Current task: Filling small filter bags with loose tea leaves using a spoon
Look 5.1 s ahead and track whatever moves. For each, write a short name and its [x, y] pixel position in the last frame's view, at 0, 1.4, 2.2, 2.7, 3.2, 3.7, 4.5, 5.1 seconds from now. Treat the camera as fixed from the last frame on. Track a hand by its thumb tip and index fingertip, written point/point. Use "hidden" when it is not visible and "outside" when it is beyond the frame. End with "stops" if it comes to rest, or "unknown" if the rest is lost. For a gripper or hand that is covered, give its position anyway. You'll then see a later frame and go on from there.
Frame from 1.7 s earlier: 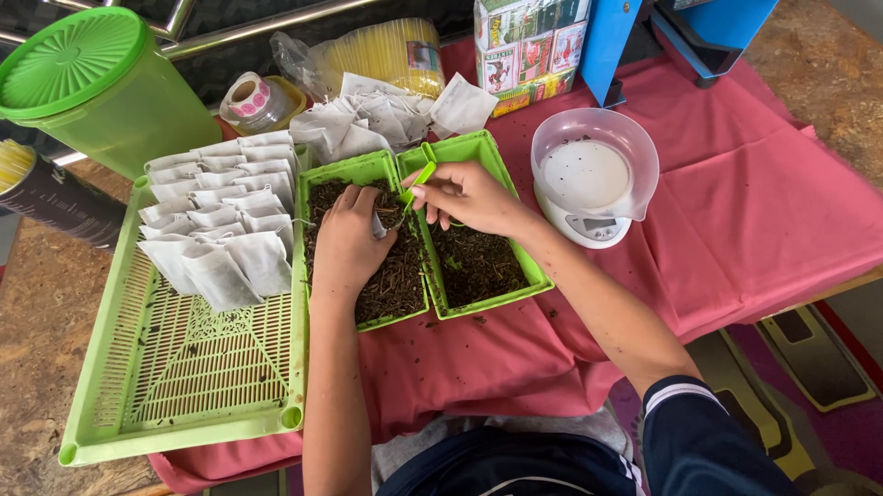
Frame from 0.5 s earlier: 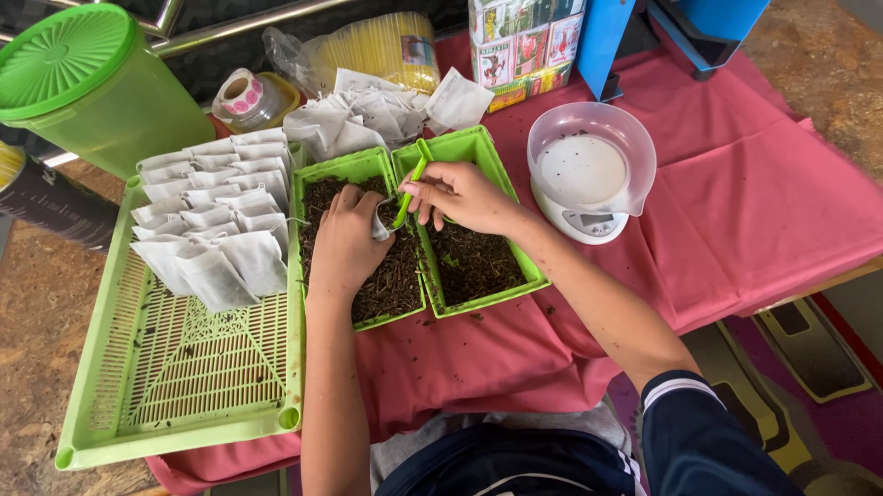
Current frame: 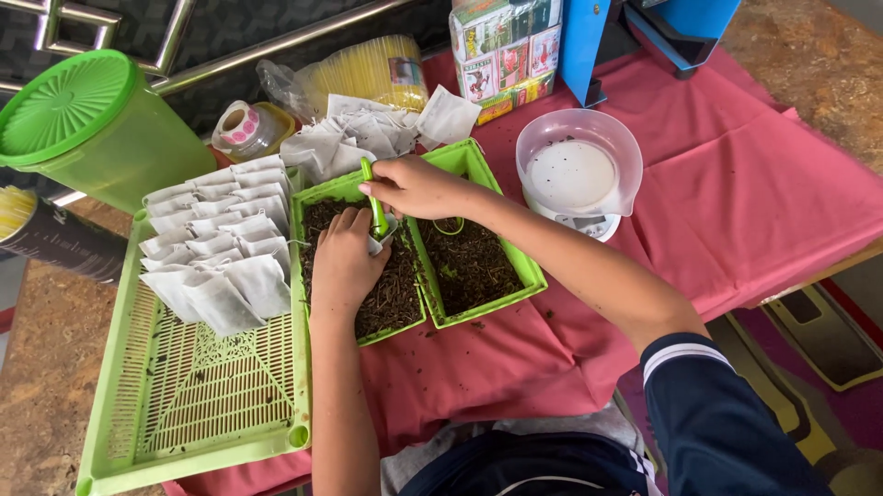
green plastic spoon: [374, 201] [443, 207] [448, 251] stops
white tea filter bag: [379, 238] [377, 234] [395, 237] [397, 209] [403, 220] [413, 225] [409, 215] [399, 196]
left hand: [387, 242]/[372, 220] [380, 245]/[376, 214] [401, 229]/[397, 210] [383, 212]/[387, 205] [372, 206]/[386, 232] [401, 221]/[386, 225] [391, 221]/[382, 221] [402, 230]/[383, 217]
right hand: [366, 187]/[371, 197] [432, 192]/[445, 200] [413, 251]/[404, 234] [417, 222]/[413, 205] [422, 197]/[413, 195] [416, 209]/[418, 203] [421, 192]/[424, 184] [426, 192]/[423, 166]

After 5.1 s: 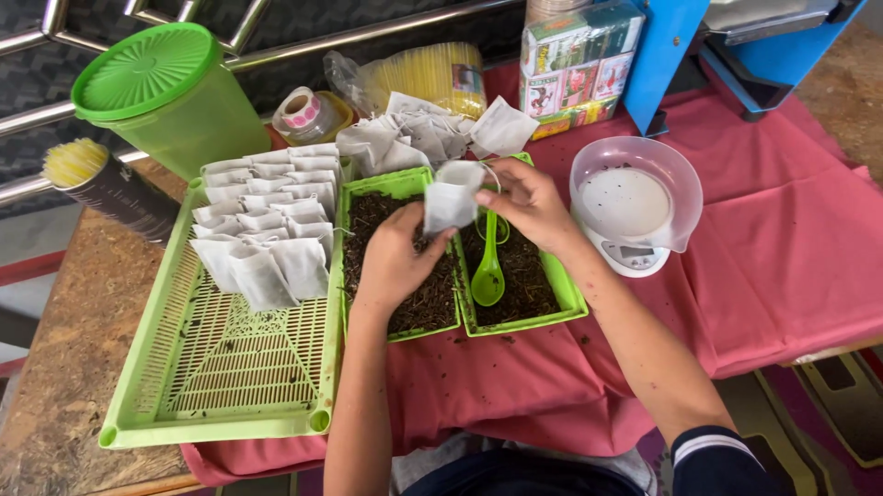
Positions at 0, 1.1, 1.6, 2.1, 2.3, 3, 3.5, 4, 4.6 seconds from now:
white tea filter bag: [453, 198] [447, 184] [444, 184] [440, 193] [449, 196] [462, 189] [457, 192] [440, 191] [446, 220]
left hand: [451, 232]/[434, 216] [437, 214]/[430, 220] [438, 216]/[426, 215] [448, 224]/[440, 213] [449, 225]/[436, 211] [446, 224]/[446, 198] [445, 223]/[441, 202] [438, 216]/[427, 205] [440, 226]/[431, 205]
right hand: [480, 198]/[481, 172] [471, 214]/[465, 208] [472, 208]/[466, 200] [471, 209]/[464, 200] [463, 223]/[456, 202] [474, 217]/[465, 195] [475, 216]/[475, 198] [467, 224]/[456, 206] [469, 219]/[459, 206]

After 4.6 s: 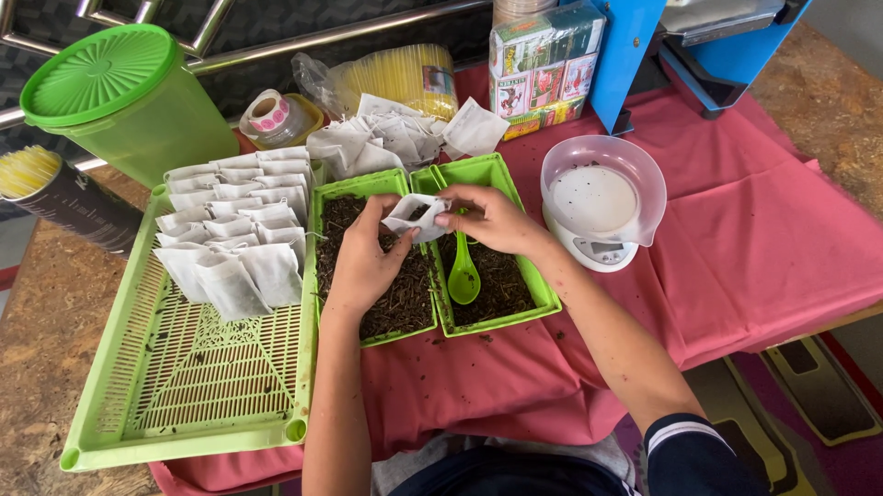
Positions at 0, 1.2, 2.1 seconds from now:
white tea filter bag: [419, 219] [432, 216] [438, 218]
left hand: [413, 225]/[403, 205] [424, 237]/[415, 217] [424, 236]/[419, 222]

